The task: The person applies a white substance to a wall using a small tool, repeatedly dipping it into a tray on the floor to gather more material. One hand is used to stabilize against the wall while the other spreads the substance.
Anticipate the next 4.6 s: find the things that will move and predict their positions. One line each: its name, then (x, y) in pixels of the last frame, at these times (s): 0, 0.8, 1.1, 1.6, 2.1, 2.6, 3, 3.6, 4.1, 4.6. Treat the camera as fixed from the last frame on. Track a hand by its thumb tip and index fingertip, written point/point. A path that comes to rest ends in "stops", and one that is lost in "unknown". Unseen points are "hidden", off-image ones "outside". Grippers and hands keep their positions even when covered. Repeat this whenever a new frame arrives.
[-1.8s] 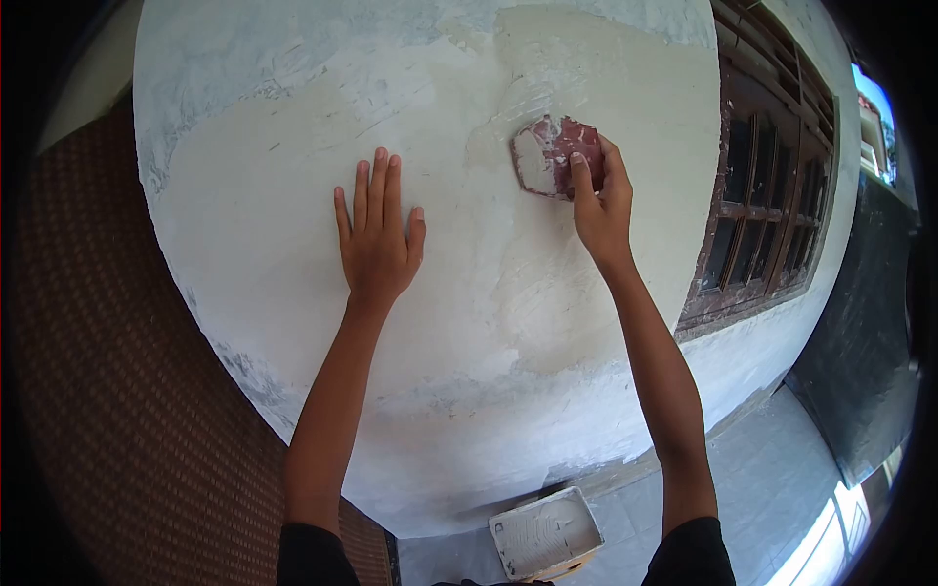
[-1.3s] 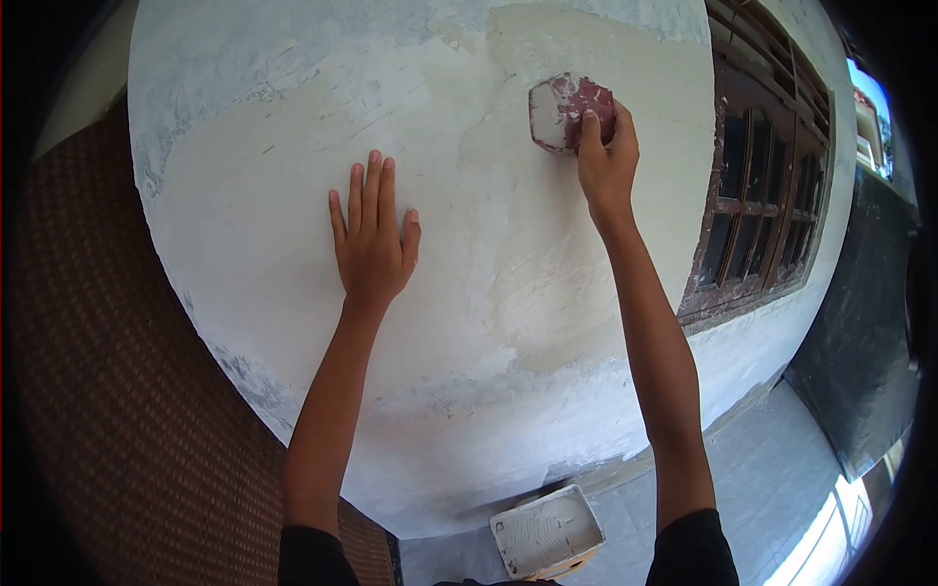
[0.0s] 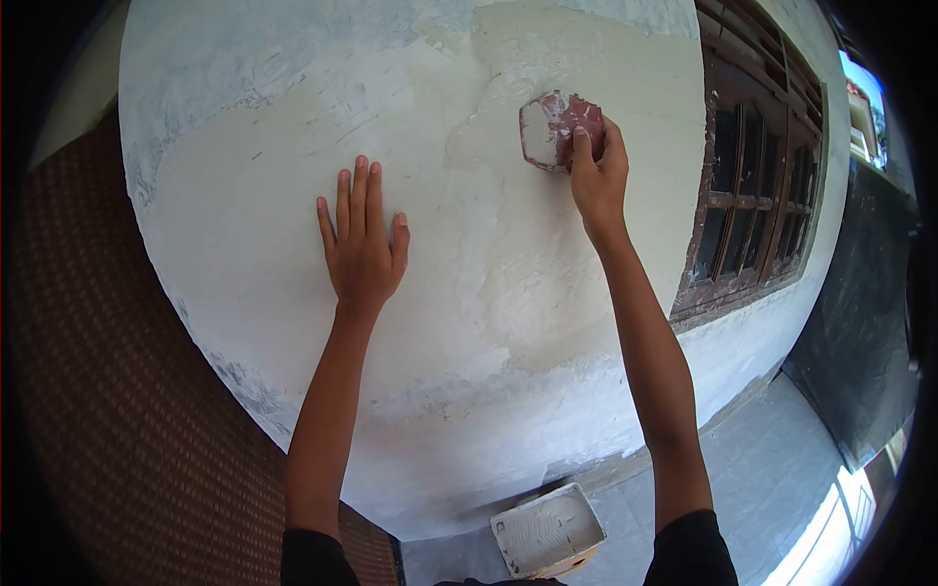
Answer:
red plaster-covered scraper: (561, 130) (563, 100) (550, 108) (504, 125) (561, 107) (515, 141) (527, 152) (619, 149) (631, 161) (633, 265)
right hand: (578, 128)/(584, 113) (577, 98)/(582, 87) (567, 105)/(573, 90) (530, 118)/(537, 92) (581, 106)/(584, 90) (541, 133)/(547, 111) (553, 147)/(556, 124) (637, 153)/(644, 140) (646, 167)/(652, 158) (650, 264)/(646, 257)

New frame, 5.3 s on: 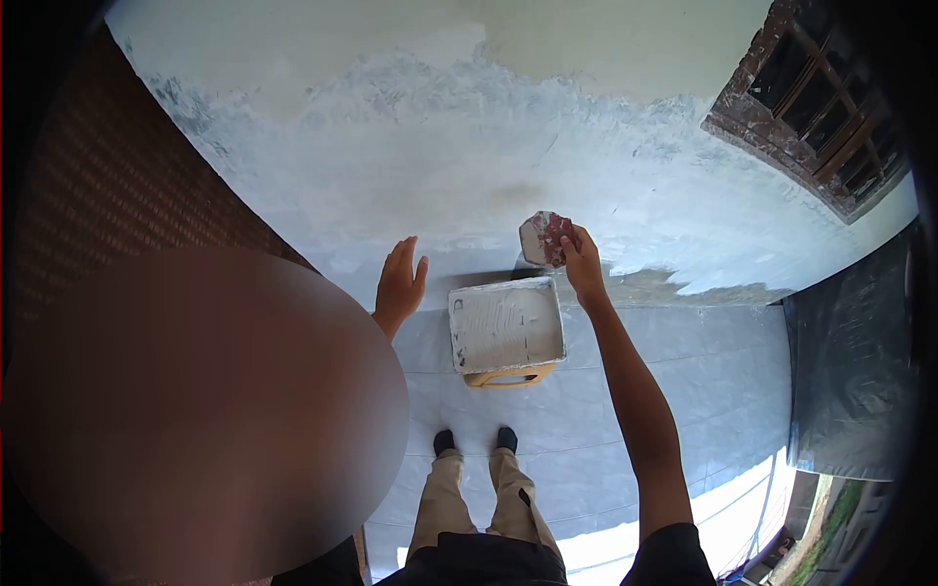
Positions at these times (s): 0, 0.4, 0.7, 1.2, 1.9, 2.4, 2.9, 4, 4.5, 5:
red plaster-covered scraper: (547, 240) (540, 323) (540, 337) (532, 340) (525, 348) (519, 349) (529, 348) (558, 345) (532, 280) (515, 82)
left hand: (424, 260)/(414, 237) (449, 347)/(438, 333) (455, 369)/(443, 356) (459, 368)/(446, 357) (457, 370)/(446, 360) (456, 373)/(445, 363) (453, 379)/(445, 369) (444, 370)/(433, 358) (394, 273)/(380, 253) (333, 96)/(315, 67)
right hand: (564, 235)/(560, 225) (549, 320)/(547, 309) (547, 336)/(545, 327) (543, 341)/(538, 334) (534, 346)/(526, 344) (526, 346)/(517, 344) (534, 341)/(523, 338) (558, 333)/(549, 333) (547, 280)/(533, 269) (563, 95)/(539, 79)

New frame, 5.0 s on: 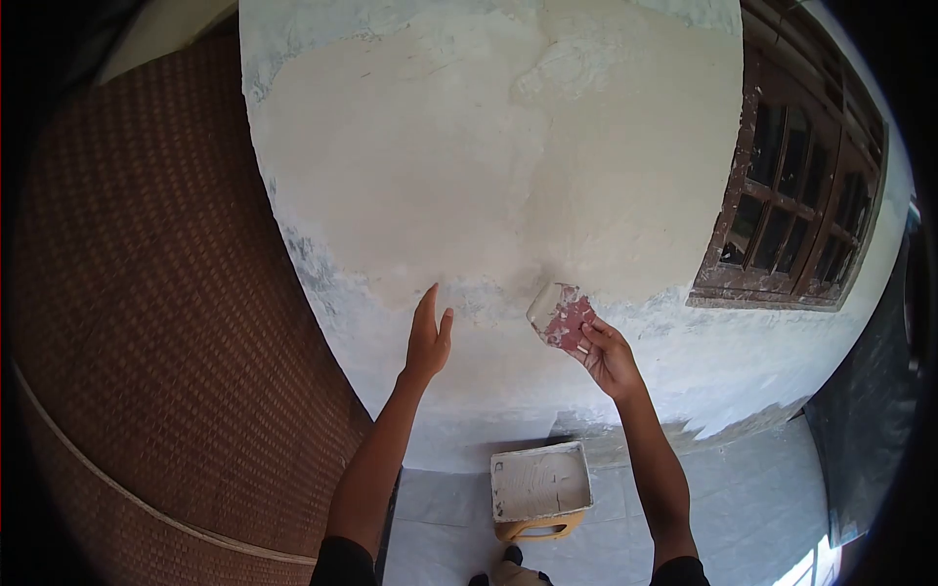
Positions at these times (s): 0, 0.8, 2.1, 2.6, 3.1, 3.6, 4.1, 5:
red plaster-covered scraper: (561, 316) (540, 119) (525, 155) (519, 211) (542, 152) (593, 98) (581, 111) (611, 115)
left hand: (449, 311)/(435, 284) (460, 137)/(448, 101) unknown
right hand: (587, 325)/(574, 313) (554, 154)/(551, 117) (531, 177)/(526, 158) (525, 237)/(517, 222) (553, 155)/(557, 136) (604, 95)/(619, 89) (590, 109)/(607, 99) (622, 112)/(635, 108)

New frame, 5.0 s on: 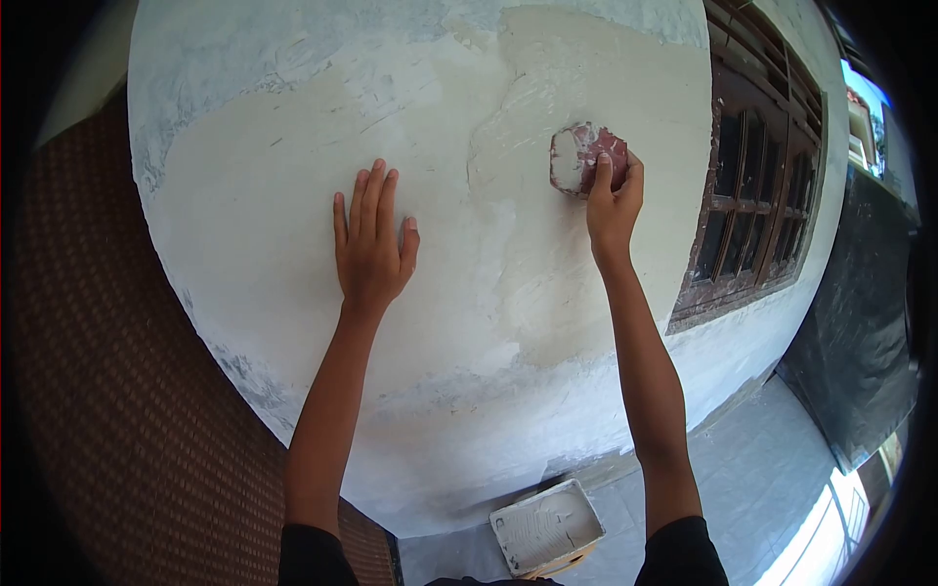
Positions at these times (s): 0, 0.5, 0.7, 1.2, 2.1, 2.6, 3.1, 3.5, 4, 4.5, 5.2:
red plaster-covered scraper: (588, 160) (625, 158) (609, 163) (512, 202) (502, 211) (511, 208) (552, 182) (531, 197) (536, 187) (593, 140) (529, 184)
right hand: (604, 157)/(614, 148) (639, 158)/(645, 152) (626, 160)/(635, 152) (527, 194)/(529, 170) (516, 208)/(518, 184) (528, 202)/(531, 181) (561, 181)/(569, 163) (545, 191)/(550, 172) (552, 184)/(560, 166) (609, 140)/(617, 133) (546, 178)/(552, 160)

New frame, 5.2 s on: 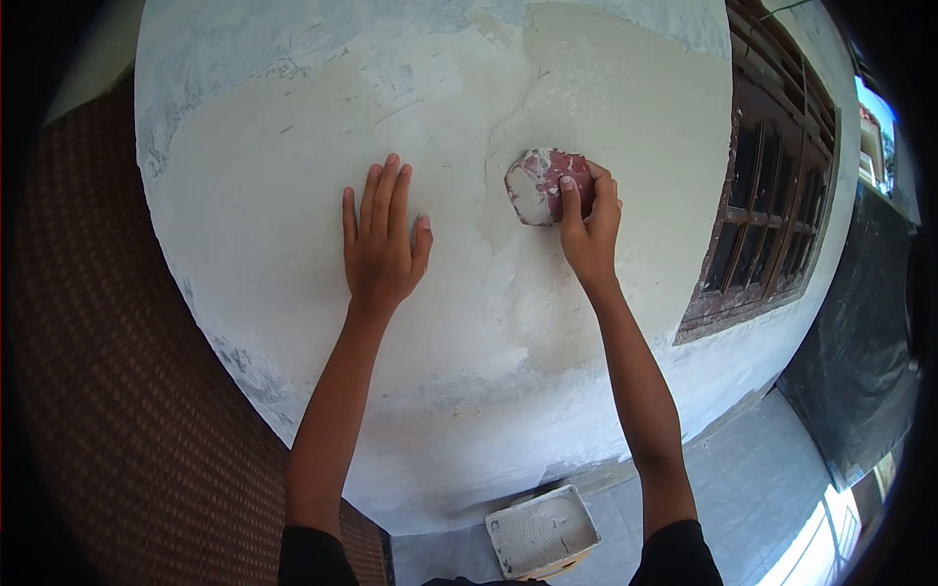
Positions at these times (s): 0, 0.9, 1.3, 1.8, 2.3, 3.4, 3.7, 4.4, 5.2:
red plaster-covered scraper: (548, 186) (588, 147) (624, 146) (541, 188) (569, 170) (558, 181) (572, 178) (546, 178) (566, 181)
right hand: (565, 181)/(573, 162) (609, 143)/(613, 132) (642, 148)/(652, 144) (560, 180)/(564, 164) (588, 162)/(592, 148) (578, 174)/(586, 156) (595, 168)/(600, 154) (557, 172)/(565, 157) (585, 174)/(588, 159)

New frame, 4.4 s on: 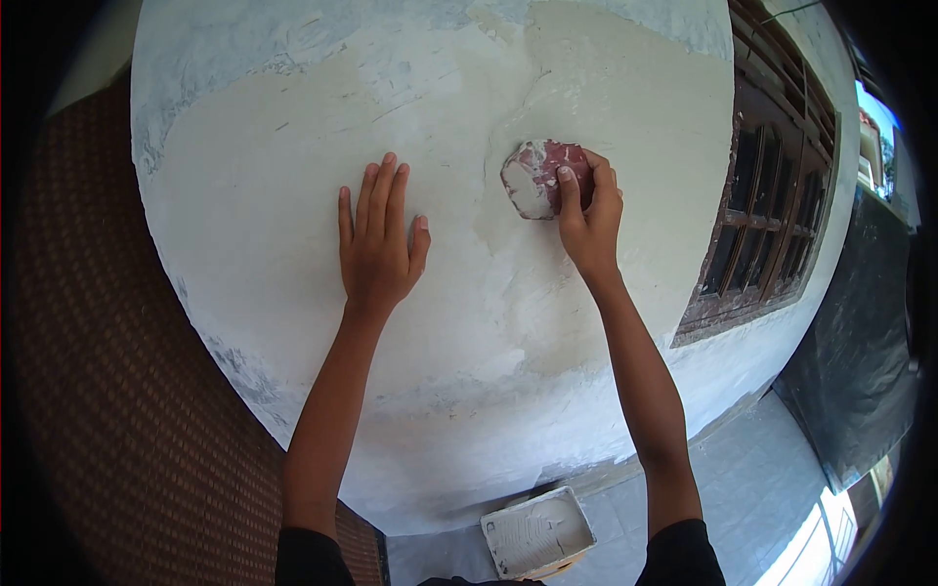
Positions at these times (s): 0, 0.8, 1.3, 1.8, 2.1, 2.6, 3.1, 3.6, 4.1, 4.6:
red plaster-covered scraper: (547, 179) (567, 182) (533, 182) (576, 150) (619, 158) (599, 154) (554, 195) (535, 198) (601, 170) (542, 199)
right hand: (558, 173)/(566, 157) (586, 175)/(589, 160) (557, 179)/(567, 158) (596, 151)/(606, 141) (641, 159)/(644, 153) (622, 154)/(628, 142) (575, 188)/(579, 171) (554, 192)/(560, 173) (616, 166)/(618, 155) (561, 193)/(568, 177)

